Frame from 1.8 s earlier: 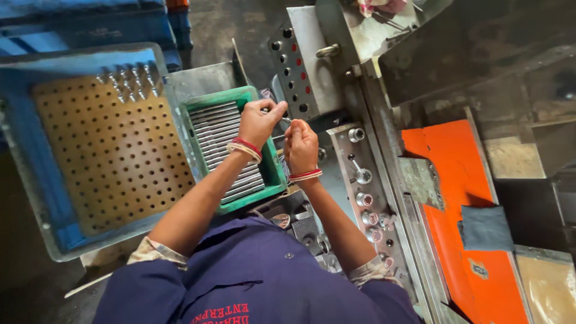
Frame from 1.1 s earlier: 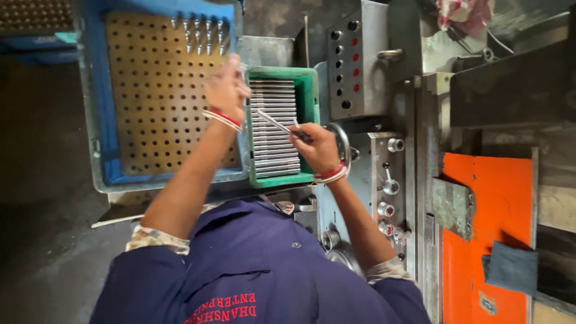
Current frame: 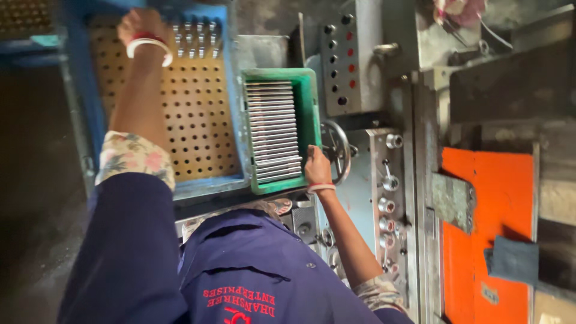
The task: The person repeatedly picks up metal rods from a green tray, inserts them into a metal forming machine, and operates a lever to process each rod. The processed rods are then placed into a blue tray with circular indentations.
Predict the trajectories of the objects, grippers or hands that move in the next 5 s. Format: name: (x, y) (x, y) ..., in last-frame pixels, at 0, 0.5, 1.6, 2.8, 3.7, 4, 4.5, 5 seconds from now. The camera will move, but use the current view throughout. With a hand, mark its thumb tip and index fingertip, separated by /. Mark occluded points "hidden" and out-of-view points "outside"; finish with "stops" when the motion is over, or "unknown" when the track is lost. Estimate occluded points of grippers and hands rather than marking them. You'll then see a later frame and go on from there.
steel rod: hidden (180, 32) hidden hidden (393, 152) (565, 224) (508, 242) hidden
small metal rod clamp: (159, 54) (158, 7) hidden (329, 186) (410, 133) hidden hidden hidden
left hand: (161, 17)/(150, 16) (175, 13)/(161, 8) (317, 142)/(316, 146) (354, 186)/(335, 199) (430, 120)/(426, 120) outside (565, 250)/(560, 248) (506, 257)/(500, 254)
right hand: (307, 153)/(304, 148) (309, 146)/(307, 145) (303, 203)/(314, 201) (341, 226)/(334, 245) outside outside outside outside

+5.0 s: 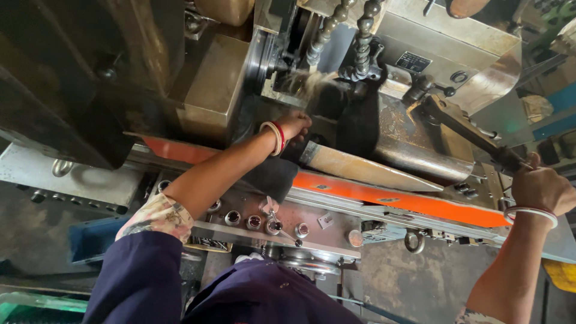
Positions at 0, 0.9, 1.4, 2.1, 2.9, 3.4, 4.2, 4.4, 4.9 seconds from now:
steel rod: hidden hidden (315, 112) (316, 106) (320, 104) (317, 106) (312, 88) (311, 84) (317, 80)
steel rod: hidden hidden (318, 77) (323, 79) (323, 79) (319, 80) (310, 85) (308, 87) (314, 83)
small metal rod clamp: hidden hidden hidden hidden hidden hidden (297, 85) (291, 75) (292, 70)
small metal rod clamp: hidden hidden (294, 69) (294, 69) (294, 69) (293, 71) (288, 86) stops
left hand: (311, 121)/(310, 122) (311, 120)/(310, 120) (320, 64)/(323, 73) (309, 62)/(314, 76) (306, 60)/(318, 69) (302, 63)/(305, 67) (302, 76)/(308, 85) (299, 66)/(299, 68) (297, 66)/(295, 67)
right hand: (534, 156)/(536, 183) (537, 159)/(534, 180) (538, 156)/(538, 186) (539, 159)/(540, 190) (543, 165)/(540, 187) (531, 175)/(527, 194) (547, 159)/(537, 176) (549, 159)/(543, 180) (532, 175)/(535, 202)

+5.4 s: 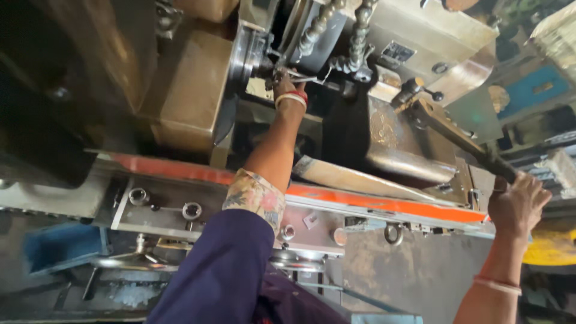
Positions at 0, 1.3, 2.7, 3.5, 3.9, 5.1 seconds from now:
steel rod: (301, 81) outside outside hidden hidden hidden
small metal rod clamp: (273, 83) outside outside hidden hidden outside
left hand: (278, 62)/(279, 60) outside outside outside outside outside
right hand: (501, 180)/(512, 185) (66, 275)/(79, 280) outside outside outside outside

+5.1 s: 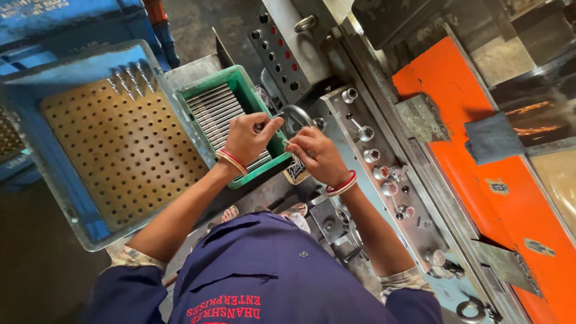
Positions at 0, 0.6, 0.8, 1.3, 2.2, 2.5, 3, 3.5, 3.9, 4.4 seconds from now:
steel rod: (268, 129) hidden hidden hidden (514, 63) (527, 105) (518, 142) hidden hidden hidden
hex key: (284, 140) (270, 139) hidden hidden hidden hidden hidden hidden hidden hidden
small metal rod clamp: (259, 127) (252, 123) (254, 114) (193, 129) hidden hidden hidden hidden hidden hidden
left hand: (280, 119)/(269, 129) (272, 116)/(268, 136) (276, 106)/(269, 125) (189, 112)/(193, 117) (570, 17)/(567, 25) outside (522, 136)/(515, 138) (516, 139)/(508, 141) stops
right hand: (290, 148)/(290, 147) (276, 150)/(285, 160) (280, 145)/(292, 164) (343, 202)/(345, 217) outside outside outside outside outside outside

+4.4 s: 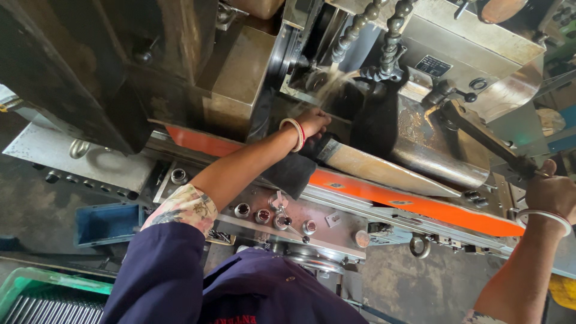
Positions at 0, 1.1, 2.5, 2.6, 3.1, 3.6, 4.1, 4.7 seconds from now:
steel rod: hidden (341, 79) hidden hidden (328, 82) (336, 93) (207, 99) (64, 250)
steel rod: hidden (338, 107) hidden hidden (337, 76) (337, 75) hidden hidden
hex key: hidden (520, 203) (526, 194) (527, 195) (513, 212) (524, 197) (320, 219) (86, 244)
small metal rod clamp: hidden (316, 72) (314, 85) (310, 79) (304, 82) (310, 86) (201, 98) (39, 262)
left hand: (330, 118)/(329, 119) (337, 57)/(339, 68) (320, 76)/(324, 76) (318, 69)/(322, 72) (317, 63)/(317, 62) (330, 66)/(337, 66) (223, 106)/(201, 91) (49, 242)/(66, 255)
right hand: (549, 165)/(546, 190) (554, 169)/(556, 198) (558, 170)/(552, 187) (560, 169)/(554, 189) (548, 177)/(552, 208) (536, 181)/(546, 179) (219, 190)/(211, 173) (94, 235)/(105, 243)

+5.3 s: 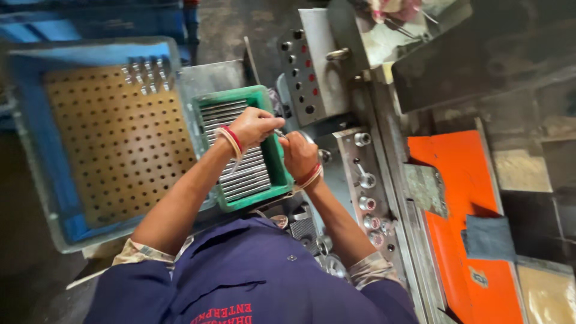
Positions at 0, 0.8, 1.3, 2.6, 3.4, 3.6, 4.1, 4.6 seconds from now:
steel rod: hidden hidden hidden (127, 75) (157, 111) (176, 136) (236, 164) (242, 171)
hex key: (280, 133) (235, 156) (245, 165) (265, 163) (246, 170) (254, 179) (249, 172) (245, 165)
small metal rod clamp: (268, 124) (115, 126) (131, 112) hidden hidden hidden hidden hidden
left hand: (280, 119)/(273, 132) (104, 117)/(114, 129) (143, 107)/(141, 122) (126, 55)/(112, 54) (164, 140)/(162, 142) (173, 139)/(168, 139) (213, 129)/(213, 144) (207, 135)/(212, 145)
right hand: (284, 138)/(287, 143) (240, 161)/(244, 159) (252, 164)/(250, 165) (265, 164)/(263, 159) (241, 173)/(243, 168) (248, 182)/(250, 176) (254, 171)/(247, 177) (229, 180)/(241, 177)

